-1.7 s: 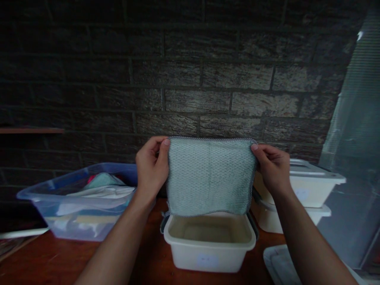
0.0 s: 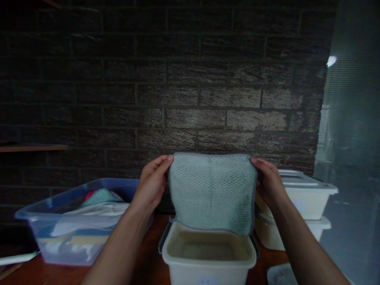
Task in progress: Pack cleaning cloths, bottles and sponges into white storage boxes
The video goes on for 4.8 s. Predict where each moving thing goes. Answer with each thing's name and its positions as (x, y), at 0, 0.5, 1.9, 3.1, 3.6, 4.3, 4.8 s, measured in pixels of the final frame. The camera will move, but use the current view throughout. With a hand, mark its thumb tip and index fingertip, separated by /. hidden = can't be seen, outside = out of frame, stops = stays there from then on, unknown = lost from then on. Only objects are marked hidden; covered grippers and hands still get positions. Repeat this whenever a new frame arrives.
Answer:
right hand: (251, 160)/(253, 170) (252, 160)/(255, 169) (256, 158)/(257, 165) (257, 157)/(257, 164) (256, 157)/(254, 164) (254, 158)/(250, 163) (253, 158)/(249, 163)

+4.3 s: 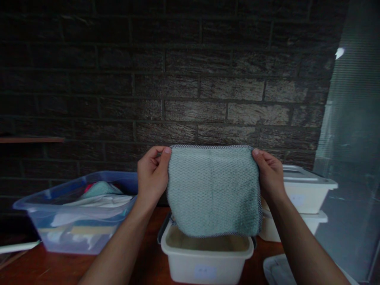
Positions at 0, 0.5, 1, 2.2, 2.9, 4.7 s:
light green cleaning cloth: (214, 190) (213, 189) (215, 183) (210, 186) (230, 199) (198, 183)
left hand: (172, 151)/(173, 154) (172, 151)/(173, 154) (176, 152)/(178, 156) (168, 149)/(171, 153) (210, 189)/(210, 171) (176, 155)/(175, 155)
right hand: (254, 151)/(250, 156) (253, 151)/(249, 157) (255, 150)/(251, 158) (252, 151)/(248, 159) (238, 163)/(237, 170) (228, 175)/(223, 167)

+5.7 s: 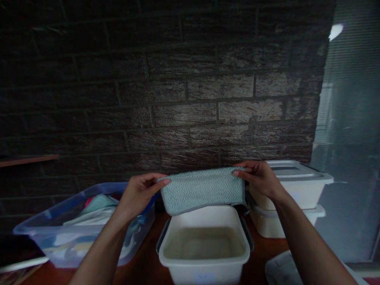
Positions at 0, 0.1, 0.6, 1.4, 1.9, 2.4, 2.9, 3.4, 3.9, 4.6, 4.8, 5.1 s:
light green cleaning cloth: (204, 189) (203, 185) (192, 183) (211, 211) (198, 223) (202, 227) (205, 228) (206, 229) (214, 221) (222, 221) (226, 218) (229, 216)
left hand: (171, 182)/(170, 178) (170, 180)/(170, 179) (161, 178)/(160, 181) (201, 204)/(203, 188) (200, 199)/(202, 203) (203, 203)/(204, 203) (201, 203)/(204, 205) (204, 204)/(203, 209) (208, 206)/(203, 205) (214, 216)/(208, 210) (215, 220)/(208, 212) (214, 224)/(205, 226)
right hand: (234, 174)/(232, 169) (234, 172)/(234, 173) (230, 167)/(231, 171) (213, 195)/(212, 185) (206, 201)/(203, 191) (208, 202)/(210, 199) (208, 197)/(210, 203) (207, 209)/(205, 204) (225, 184)/(226, 184) (239, 175)/(240, 175) (242, 171)/(244, 170) (247, 165)/(250, 163)

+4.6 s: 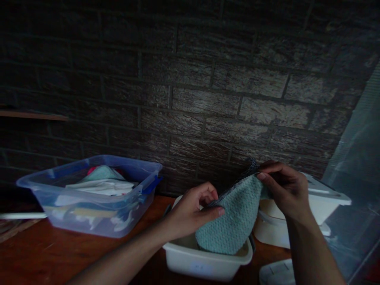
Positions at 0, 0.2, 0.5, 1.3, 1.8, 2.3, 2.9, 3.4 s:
light green cleaning cloth: (233, 218) (238, 216) (241, 215) (223, 180) (224, 182) (225, 181) (208, 182) (206, 192)
left hand: (225, 211)/(217, 203) (225, 216)/(216, 206) (223, 220)/(211, 219) (184, 170)/(183, 165) (182, 167)/(184, 167) (183, 166)/(183, 163) (181, 164)/(183, 162) (177, 175)/(180, 173)
right hand: (258, 175)/(261, 175) (263, 172)/(266, 172) (269, 167)/(273, 166) (262, 171)/(266, 168) (264, 170)/(268, 167) (264, 167)/(269, 166) (249, 170)/(251, 177) (241, 179)/(248, 186)

